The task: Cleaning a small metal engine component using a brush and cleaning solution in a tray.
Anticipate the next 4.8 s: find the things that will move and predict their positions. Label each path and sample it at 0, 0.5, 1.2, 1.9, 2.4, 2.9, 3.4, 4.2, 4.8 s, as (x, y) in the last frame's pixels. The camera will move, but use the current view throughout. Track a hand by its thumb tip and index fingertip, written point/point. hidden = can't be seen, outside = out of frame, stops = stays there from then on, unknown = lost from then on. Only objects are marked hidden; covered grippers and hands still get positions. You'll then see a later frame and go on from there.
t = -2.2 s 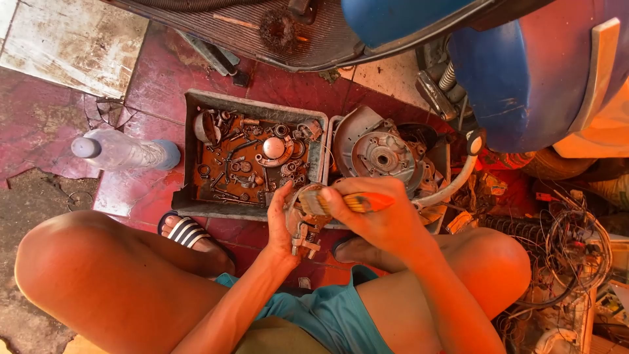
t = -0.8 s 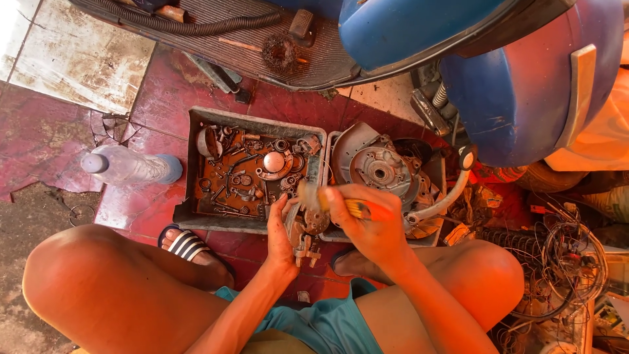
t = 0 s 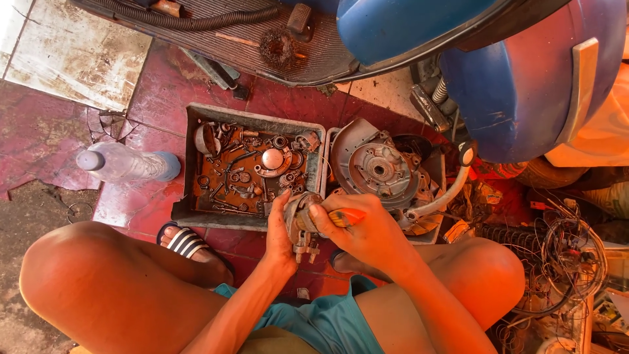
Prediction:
small metal engine component: (303, 224) (306, 227) (306, 226) (304, 226) (297, 222) (285, 214) (279, 212) (239, 205) (243, 197)
yellow paintbrush with red tip: (336, 217) (344, 214) (346, 207) (342, 198) (352, 195) (334, 229) (339, 207) (284, 188) (283, 177)
left hand: (288, 193)/(304, 194) (290, 196)/(306, 195) (290, 193)/(307, 197) (287, 199)/(308, 200) (277, 196)/(299, 197) (259, 192)/(280, 189) (250, 192)/(275, 188) (202, 179)/(237, 172) (219, 178)/(248, 178)
right hand: (318, 209)/(322, 224) (322, 196)/(324, 207) (326, 194)/(325, 199) (333, 184)/(331, 203) (350, 176)/(348, 199) (315, 216)/(313, 226) (319, 192)/(318, 202) (276, 196)/(257, 175) (269, 184)/(256, 169)

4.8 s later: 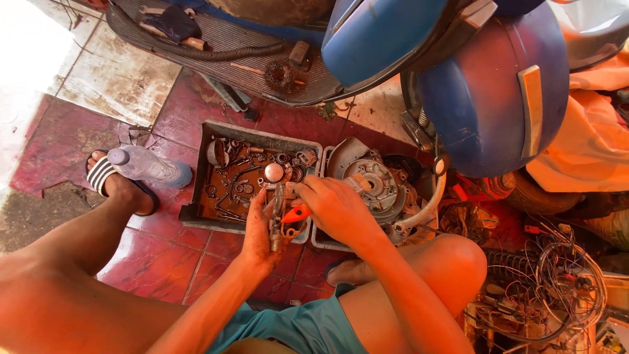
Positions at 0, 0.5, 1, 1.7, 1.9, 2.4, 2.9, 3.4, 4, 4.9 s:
small metal engine component: (282, 214) (270, 192) (252, 181) (289, 194) (291, 196) (328, 205) (327, 217) (325, 217) (319, 211) (322, 207)
yellow paintbrush with red tip: (324, 200) (352, 198) hidden hidden hidden (395, 200) (392, 227) (372, 220) (380, 217) (400, 203)
left hand: (261, 194)/(284, 195) (253, 159)/(282, 167) (211, 155)/(254, 149) (254, 159)/(274, 157) (256, 165)/(289, 163) (305, 176)/(326, 176) (305, 191)/(330, 189) (306, 191)/(317, 182) (297, 184)/(323, 182) (297, 181)/(324, 181)
right hand: (310, 205)/(300, 190) (334, 182)/(324, 174) (293, 194)/(291, 191) (312, 170)/(307, 172) (328, 202)/(323, 187) (373, 195)/(375, 180) (372, 216)/(370, 202) (351, 211)/(346, 193) (359, 206)/(357, 189) (376, 190)/(369, 184)

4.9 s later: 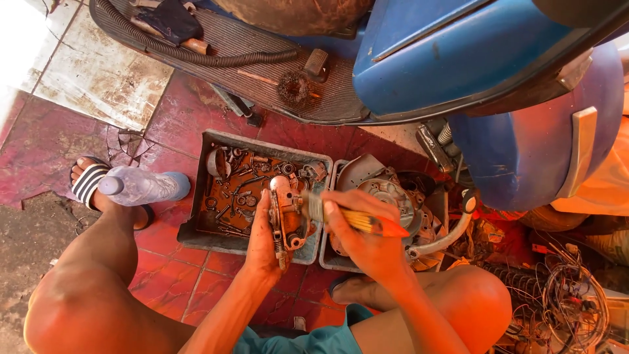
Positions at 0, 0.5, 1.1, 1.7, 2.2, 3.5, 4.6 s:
small metal engine component: (288, 218) (287, 222) (282, 212) (285, 214) (291, 215) (274, 212) (266, 217)
yellow paintbrush with red tip: (352, 216) (326, 250) (333, 240) (329, 254) (342, 246) (325, 246) (311, 250)
left hand: (261, 192)/(291, 192) (265, 196)/(293, 196) (255, 194)/(288, 193) (262, 191)/(277, 185) (273, 187)/(272, 189) (254, 195)/(267, 195) (248, 203)/(258, 198)
right hand: (328, 203)/(321, 198) (303, 239)/(297, 224) (310, 236)/(301, 225) (304, 260)/(288, 241) (320, 252)/(308, 244) (303, 242)/(300, 233) (292, 248)/(286, 234)

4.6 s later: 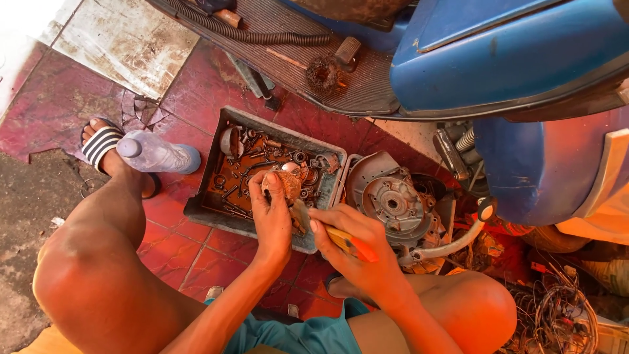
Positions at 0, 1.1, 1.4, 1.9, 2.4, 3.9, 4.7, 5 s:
small metal engine component: (286, 197) (281, 193) (282, 193) (283, 194) (290, 199) (302, 208) (309, 215) (308, 215)
yellow paintbrush with red tip: (334, 234) (340, 254) (338, 264) (327, 264) (367, 230) (374, 227) (366, 232) (355, 250)
left hand: (272, 180)/(280, 177) (250, 176)/(254, 175) (252, 175)/(263, 174) (252, 172)/(288, 179) (265, 171)/(299, 182) (276, 182)/(310, 202) (283, 192)/(310, 183) (281, 191)/(310, 184)
right hand: (315, 230)/(310, 215) (315, 245)/(312, 224) (314, 257)/(311, 235) (311, 274)/(300, 258) (344, 221)/(340, 211) (355, 214)/(344, 207) (336, 232)/(336, 215) (332, 243)/(342, 219)

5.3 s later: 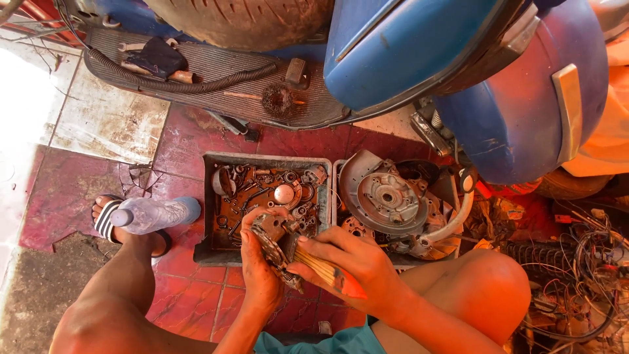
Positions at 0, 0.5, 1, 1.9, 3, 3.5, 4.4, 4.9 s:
yellow paintbrush with red tip: (321, 266) (335, 279) (333, 279) (316, 266) (331, 262) (340, 261) (313, 262) (323, 249)
left hand: (243, 230)/(271, 213) (231, 224)/(260, 207) (252, 220)/(282, 211) (255, 224)/(283, 211) (232, 219)/(273, 209) (232, 216)/(274, 200) (237, 223)/(263, 207) (233, 226)/(260, 210)
right hand: (297, 271)/(300, 242) (309, 265)/(309, 253) (315, 290)/(303, 266) (291, 261)/(293, 252) (300, 260)/(302, 247) (309, 253)/(313, 245) (284, 260)/(284, 247) (291, 248)/(292, 238)

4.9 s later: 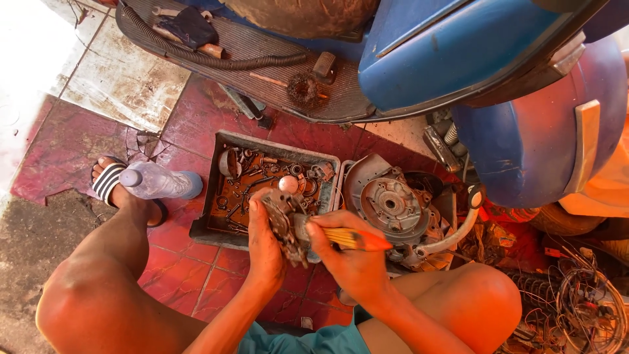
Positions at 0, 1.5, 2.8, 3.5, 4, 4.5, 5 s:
small metal engine component: (288, 224) (290, 228) (300, 235) (303, 239) (312, 238) (299, 225) (299, 235)
yellow paintbrush with red tip: (342, 237) (349, 221) (361, 231) (375, 279) (349, 266) (401, 257) (363, 241)
left hand: (253, 204)/(279, 193) (255, 217)/(278, 199) (267, 216)/(293, 205) (277, 202)/(309, 205) (294, 201)/(319, 205) (269, 192)/(298, 188) (269, 217)/(296, 207)
right hand: (311, 232)/(314, 223) (324, 214)/(326, 210) (329, 222)/(335, 237) (341, 262)/(350, 259) (323, 241)/(344, 262) (368, 226)/(372, 247) (336, 223)/(330, 252)

